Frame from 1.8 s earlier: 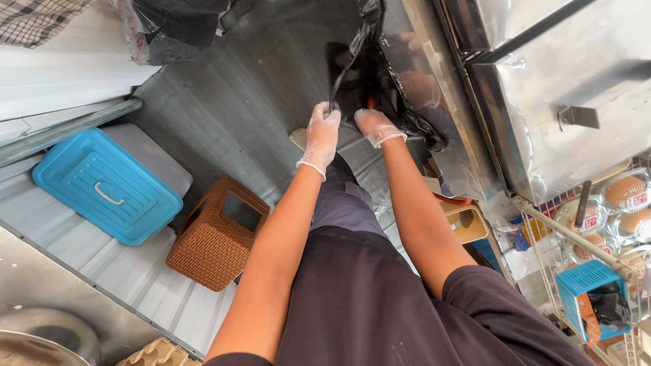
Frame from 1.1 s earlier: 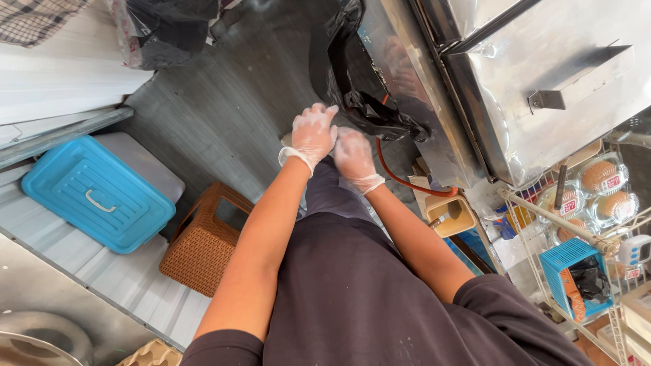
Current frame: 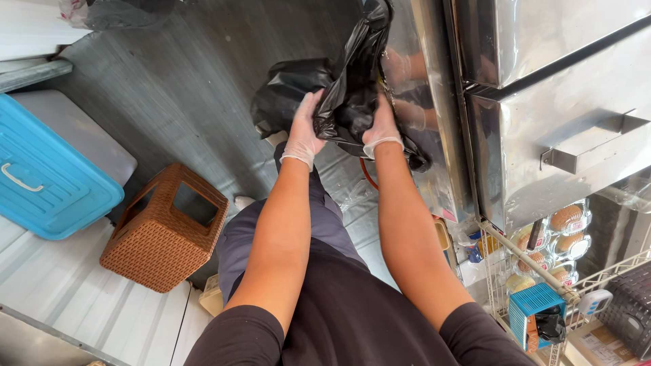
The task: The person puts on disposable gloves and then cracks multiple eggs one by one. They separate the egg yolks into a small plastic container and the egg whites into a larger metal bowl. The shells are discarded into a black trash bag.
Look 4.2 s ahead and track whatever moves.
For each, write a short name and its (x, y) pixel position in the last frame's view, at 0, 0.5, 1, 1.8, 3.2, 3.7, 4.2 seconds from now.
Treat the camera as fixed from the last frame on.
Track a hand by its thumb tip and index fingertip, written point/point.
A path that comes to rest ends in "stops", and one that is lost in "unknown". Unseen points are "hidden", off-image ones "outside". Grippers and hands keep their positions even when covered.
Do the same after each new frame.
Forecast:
black plastic trash bag: (341, 91) (358, 85) (352, 86) (371, 87) (366, 99) (375, 101) (375, 101)
left hand: (320, 98)/(332, 97) (313, 88)/(326, 86) (312, 89)/(317, 86) (353, 114)/(355, 104) (395, 145)/(392, 138) (366, 139)/(382, 118) (215, 221)/(210, 216)
right hand: (375, 92)/(366, 95) (373, 90)/(381, 84) (381, 91)/(376, 89) (331, 149)/(343, 146) (335, 190)/(342, 173) (328, 189)/(335, 165) (313, 204)/(312, 181)

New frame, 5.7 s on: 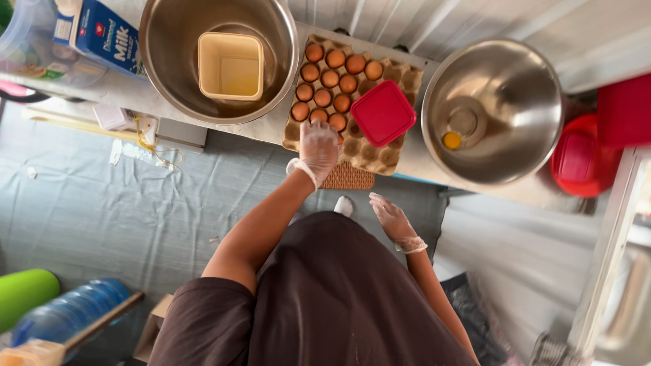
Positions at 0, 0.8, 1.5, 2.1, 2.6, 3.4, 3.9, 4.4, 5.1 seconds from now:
brown egg: hidden (337, 134) outside outside outside (225, 54) (241, 43) (226, 42) (230, 43)
left hand: (342, 145)/(329, 136) (333, 135)/(334, 123) outside outside outside (207, 33)/(222, 58) (224, 43)/(230, 31) (222, 51)/(223, 33) (230, 54)/(235, 40)
right hand: (375, 207)/(372, 199) (357, 147)/(362, 114) (207, 75)/(243, 17) (244, 79)/(294, 26) (253, 78)/(294, 25) (228, 62)/(225, 45) (249, 48)/(246, 39) (227, 48)/(229, 29) (228, 48)/(227, 29)

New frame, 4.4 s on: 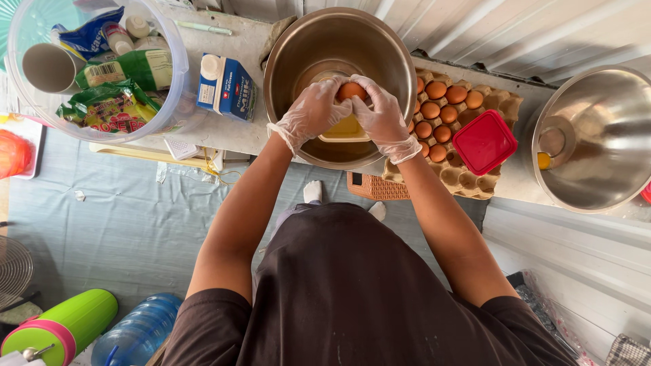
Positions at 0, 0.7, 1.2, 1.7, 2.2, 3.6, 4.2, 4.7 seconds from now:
brown egg: (352, 93) (351, 91) (353, 93) (357, 96) (363, 95) (371, 92) stops
left hand: (352, 103)/(348, 82) (350, 101)/(349, 85) (352, 101)/(348, 84) (353, 104)/(349, 87) (355, 103)/(352, 84) (339, 107)/(344, 81) stops
right hand: (353, 98)/(353, 78) (353, 98)/(353, 79) (359, 97)/(358, 84) (367, 101)/(361, 87) (374, 102)/(365, 86) (382, 97)/(373, 79) stops

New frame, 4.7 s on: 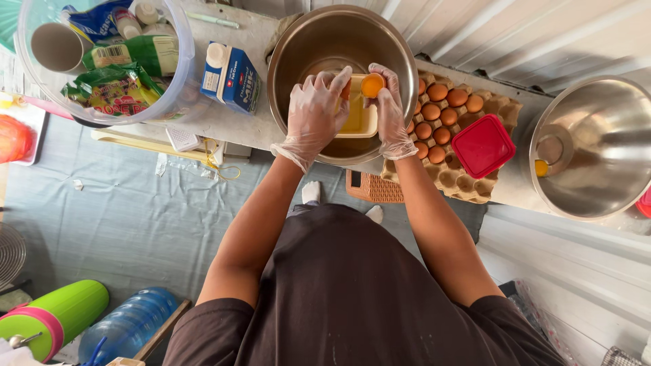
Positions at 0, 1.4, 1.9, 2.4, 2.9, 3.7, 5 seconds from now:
brown egg: (370, 85) (366, 85) (351, 86) (351, 91) (380, 95) (584, 202) (456, 350)
left hand: (345, 102)/(351, 66) (356, 96)/(364, 77) (346, 95)/(355, 75) (345, 98)/(355, 80) (366, 105)/(378, 84) (543, 160)/(555, 149) (497, 362)/(518, 361)
right hand: (383, 92)/(374, 73) (380, 94)/(375, 61) (384, 87)/(378, 59) (375, 93)/(370, 64) (399, 100)/(392, 82) (587, 212)/(594, 199) (459, 359)/(466, 352)

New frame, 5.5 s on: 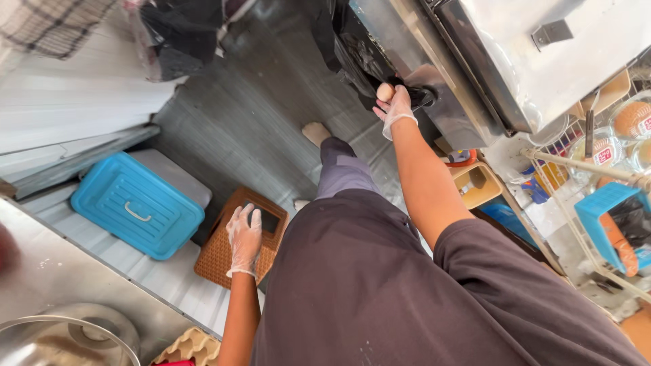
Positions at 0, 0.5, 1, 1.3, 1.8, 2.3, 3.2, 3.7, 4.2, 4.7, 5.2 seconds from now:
left hand: (258, 212)/(250, 204) (270, 197)/(267, 193) (250, 329)/(252, 325) outside outside outside outside outside outside outside outside
right hand: (400, 85)/(392, 88) (350, 106)/(347, 106) (251, 165)/(257, 161) (223, 254)/(226, 241) (213, 296)/(216, 283) (187, 290)/(192, 287) outside outside outside outside outside

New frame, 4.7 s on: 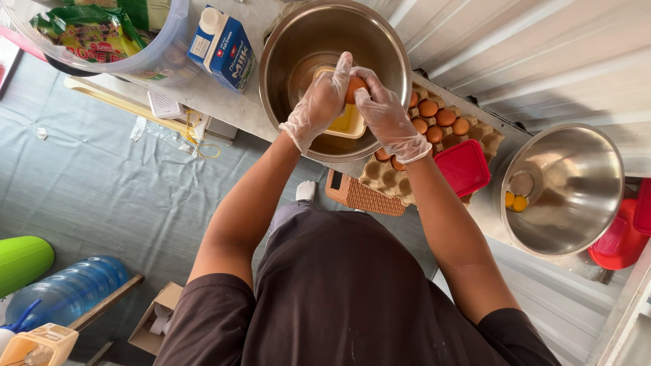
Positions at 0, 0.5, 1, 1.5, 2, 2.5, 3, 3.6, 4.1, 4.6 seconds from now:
left hand: (348, 57)/(347, 99) (351, 90)/(352, 75) (346, 96)/(345, 78) (350, 101)/(349, 93) (347, 97)/(349, 87) (344, 94)/(349, 83) (347, 91)/(353, 79) (338, 102)/(340, 80) (339, 99)/(344, 69) (345, 101)/(347, 73)
right hand: (361, 91)/(352, 76) (363, 89)/(358, 76) (351, 91)/(351, 71) (350, 96)/(352, 81) (358, 93)/(357, 80) (365, 92)/(358, 83) (375, 92)/(364, 81) (377, 92)/(367, 77) (373, 87)/(362, 74) (373, 89)/(363, 74)

